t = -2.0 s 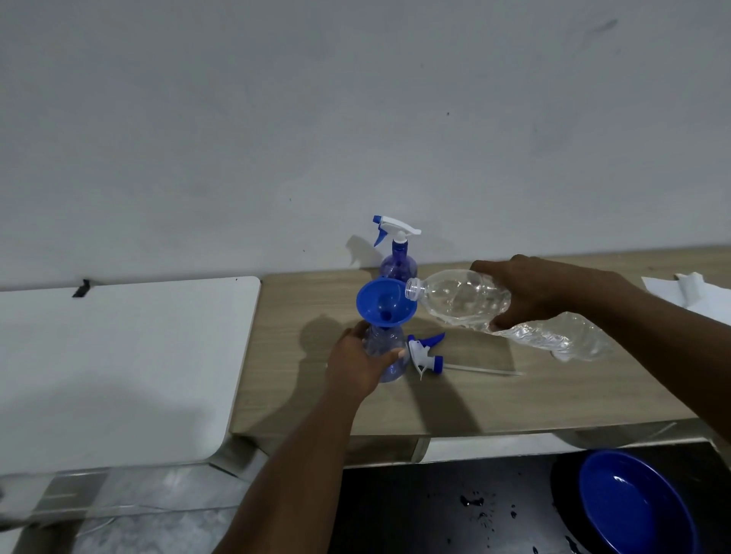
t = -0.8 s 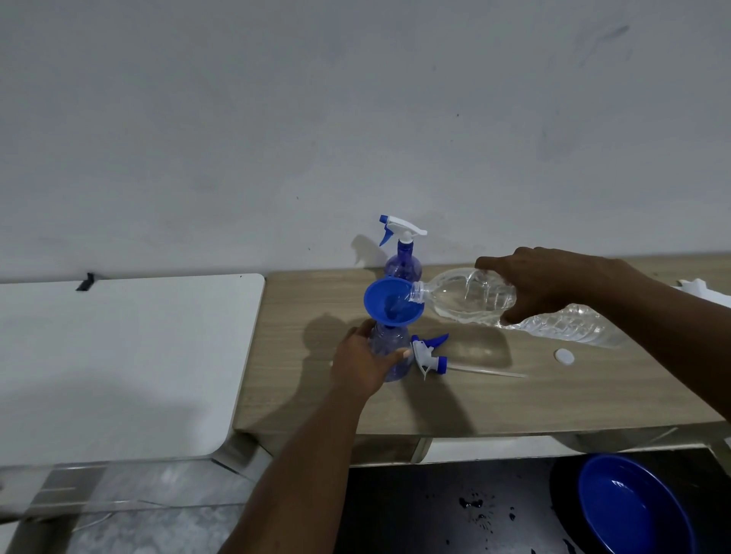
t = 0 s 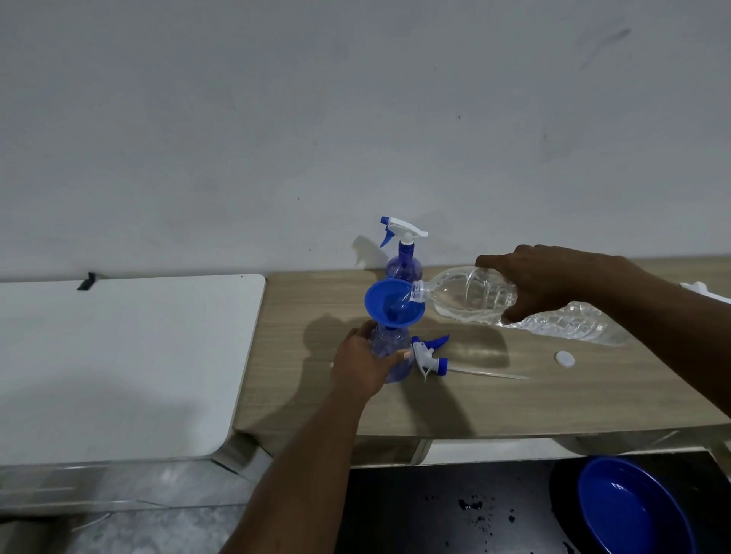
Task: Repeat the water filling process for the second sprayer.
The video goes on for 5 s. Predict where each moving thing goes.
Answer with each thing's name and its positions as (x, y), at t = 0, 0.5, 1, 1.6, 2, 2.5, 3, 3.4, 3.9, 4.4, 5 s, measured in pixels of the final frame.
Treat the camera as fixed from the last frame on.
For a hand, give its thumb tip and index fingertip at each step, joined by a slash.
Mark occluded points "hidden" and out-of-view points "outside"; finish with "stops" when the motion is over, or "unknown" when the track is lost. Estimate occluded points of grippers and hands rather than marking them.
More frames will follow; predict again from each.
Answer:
clear plastic water bottle: (514, 305) (504, 288) (505, 269) stops
blue funnel: (394, 303) (394, 303) (394, 303) (394, 303) (388, 298) (410, 299) (394, 301) (398, 322) stops
translucent light blue spray bottle: (393, 352) (391, 352) (392, 351) (394, 357) (391, 354) (390, 351) (379, 352) stops
white and blue trigger spray head: (428, 358) (428, 358) (428, 358) (428, 358) (428, 358) (428, 358) (428, 358) (419, 355) (415, 261) (386, 224) (362, 307)
left hand: (410, 353)/(385, 325) (410, 352)/(388, 333) (410, 354)/(389, 334) (384, 336)/(392, 355) (376, 332)/(387, 344) (408, 358)/(384, 331) (400, 360)/(373, 329) (399, 361)/(372, 331) (399, 364)/(374, 332) (394, 359)/(378, 336) (390, 361)/(379, 348)
right hand: (497, 318)/(472, 263) (487, 298)/(498, 258) (480, 270)/(523, 252) (379, 332)/(410, 267) (367, 324)/(394, 256) (405, 293)/(402, 268) (380, 318)/(401, 303) (412, 368)/(429, 341) (427, 263)/(425, 257) (409, 229)/(407, 218) (378, 322)/(378, 296)

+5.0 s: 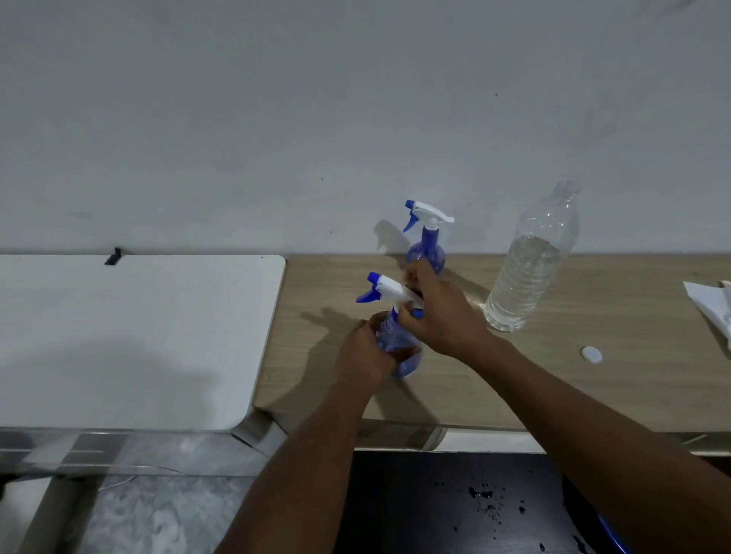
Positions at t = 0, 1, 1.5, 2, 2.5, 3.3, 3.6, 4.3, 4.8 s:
translucent light blue spray bottle: (400, 345) (406, 350) (410, 352) (410, 349) (461, 384) (543, 423) (548, 423) (371, 294) (373, 255)
white and blue trigger spray head: (391, 291) (393, 289) (400, 291) (404, 290) (445, 301) (465, 345) (464, 347) (382, 228) (361, 204)
left hand: (410, 348)/(399, 335) (418, 352)/(395, 332) (419, 353)/(402, 334) (426, 348)/(406, 332) (475, 377)/(459, 355) (322, 348)/(323, 331) (317, 347)/(320, 327) (317, 318)/(316, 297) (327, 287)/(324, 266)
right hand: (401, 308)/(402, 282) (388, 313)/(397, 282) (394, 316)/(408, 287) (403, 314)/(409, 290) (423, 303)/(423, 300) (449, 359)/(449, 363) (448, 363)/(457, 368) (385, 242)/(398, 246) (374, 211)/(374, 207)

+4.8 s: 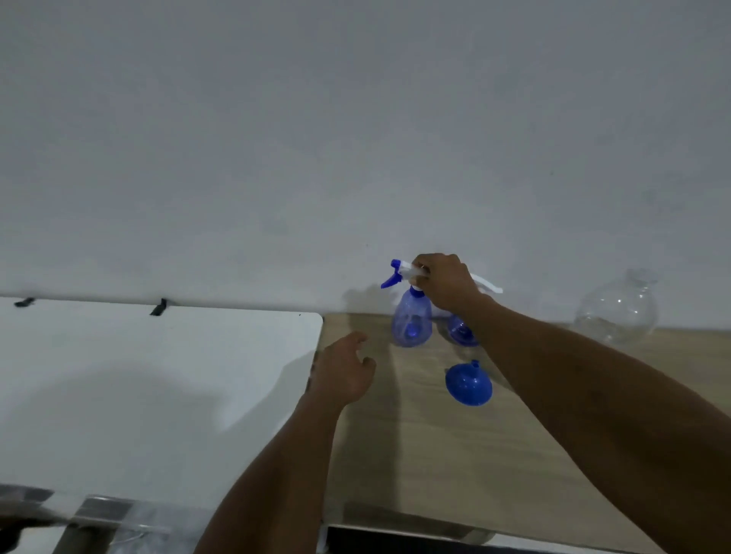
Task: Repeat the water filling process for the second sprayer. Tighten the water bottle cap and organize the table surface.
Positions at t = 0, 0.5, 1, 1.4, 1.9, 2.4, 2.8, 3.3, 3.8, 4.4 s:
clear plastic water bottle: (611, 320) (611, 320) (611, 320) (607, 344) (611, 346) (604, 346) (600, 345) (609, 351) (633, 360) (632, 362)
blue funnel: (468, 383) (468, 383) (468, 383) (468, 383) (468, 383) (468, 383) (468, 383) (468, 383) (468, 383) (501, 392)
white bottle cap: hidden hidden hidden hidden (717, 280) (703, 284) (691, 285) (681, 287) (679, 296) (694, 303)
left hand: (369, 359)/(365, 334) (406, 366)/(405, 342) (623, 406)/(559, 337) (633, 360)/(572, 319) (653, 364)/(587, 330) (645, 363)/(584, 330) (647, 365)/(585, 335) (652, 372)/(594, 339) (589, 395)/(526, 353) (508, 380)/(499, 378)
right hand: (419, 279)/(418, 274) (445, 304)/(444, 297) (647, 460)/(633, 424) (680, 413)/(667, 411) (668, 272)/(647, 261) (635, 280)/(678, 283) (643, 280)/(660, 275) (627, 277)/(675, 275) (630, 295)/(647, 293) (644, 303)/(649, 312)

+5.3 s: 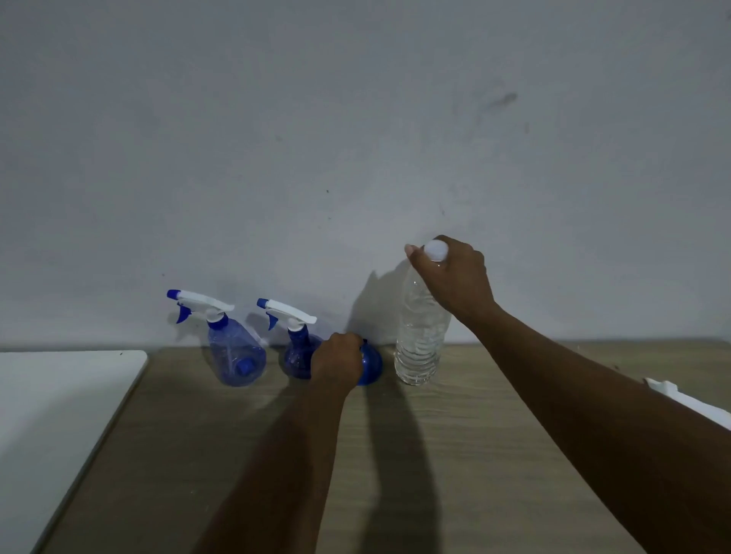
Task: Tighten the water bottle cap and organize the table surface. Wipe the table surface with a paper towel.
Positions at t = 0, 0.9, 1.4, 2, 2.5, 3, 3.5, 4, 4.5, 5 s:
white paper towel: (676, 395) (676, 395) (676, 395) (689, 429) (650, 402) (636, 404) (459, 435) (275, 484) (284, 504) (271, 472)
left hand: (353, 350)/(359, 341) (396, 405)/(398, 384) (563, 488)/(548, 460) (671, 447)/(645, 450) (608, 398)/(593, 388) (611, 384)/(600, 386) (414, 430)/(428, 401) (228, 470)/(231, 445) (252, 473)/(246, 469) (212, 465)/(218, 470)
right hand: (412, 243)/(427, 265) (455, 297)/(471, 303) (723, 542)/outside outside/(720, 461) (727, 453)/(707, 457) (708, 423)/(697, 424) (492, 430)/(499, 437) (341, 472)/(346, 449) (338, 458)/(327, 464) (331, 470)/(332, 476)

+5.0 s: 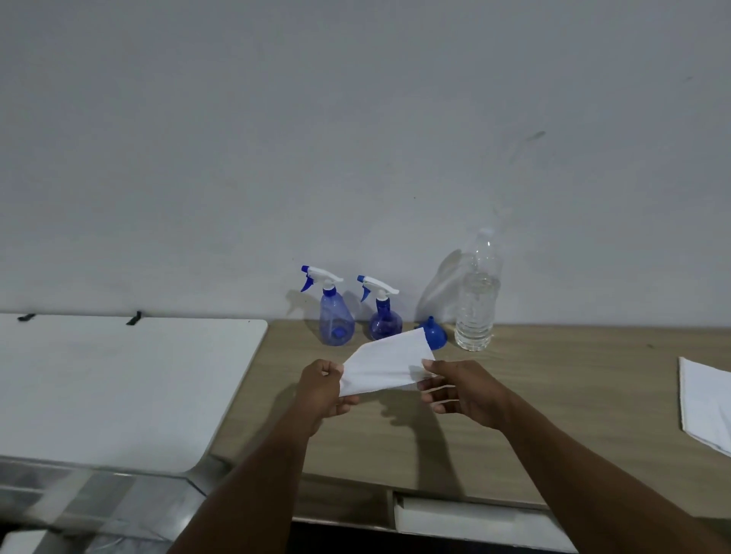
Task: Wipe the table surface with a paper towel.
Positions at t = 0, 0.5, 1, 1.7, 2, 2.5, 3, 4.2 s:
white paper towel: (386, 362) (347, 365) (302, 341) (309, 357) (315, 358) (353, 354) (409, 357) (427, 391)
left hand: (340, 368)/(343, 374) (321, 360)/(309, 356) (280, 354)/(279, 348) (259, 382)/(260, 359) (260, 383)/(261, 359) (293, 385)/(299, 365) (338, 398)/(341, 376) (284, 415)/(287, 405)
right hand: (422, 367)/(419, 379) (392, 367)/(398, 351) (342, 346)/(337, 343) (282, 382)/(298, 364) (284, 383)/(293, 359) (324, 373)/(332, 351) (402, 379)/(410, 356) (397, 392)/(439, 392)

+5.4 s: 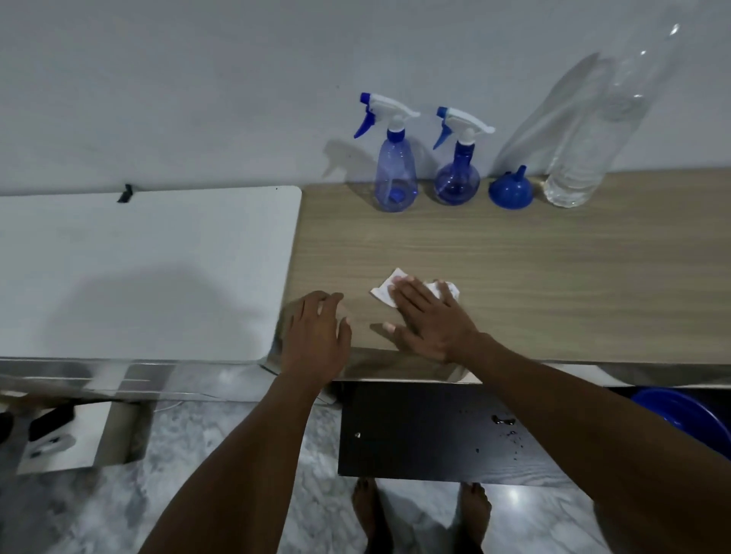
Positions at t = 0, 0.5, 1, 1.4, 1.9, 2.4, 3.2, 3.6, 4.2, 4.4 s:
white paper towel: (411, 290) (649, 293) (632, 329) (448, 313) (310, 325) (475, 341) (680, 360) (725, 266) outside outside
left hand: (343, 320)/(336, 301) (483, 322)/(475, 296) (456, 329)/(449, 303) (320, 329)/(317, 306) (243, 325)/(245, 312) (379, 339)/(379, 321) (623, 333)/(613, 303) (646, 258)/(638, 229) outside outside
right hand: (390, 322)/(393, 286) (615, 307)/(626, 277) (571, 306)/(628, 320) (389, 305)/(444, 304) (301, 360)/(298, 325) (498, 347)/(478, 334) (715, 343)/(689, 339) outside/(722, 272) outside outside

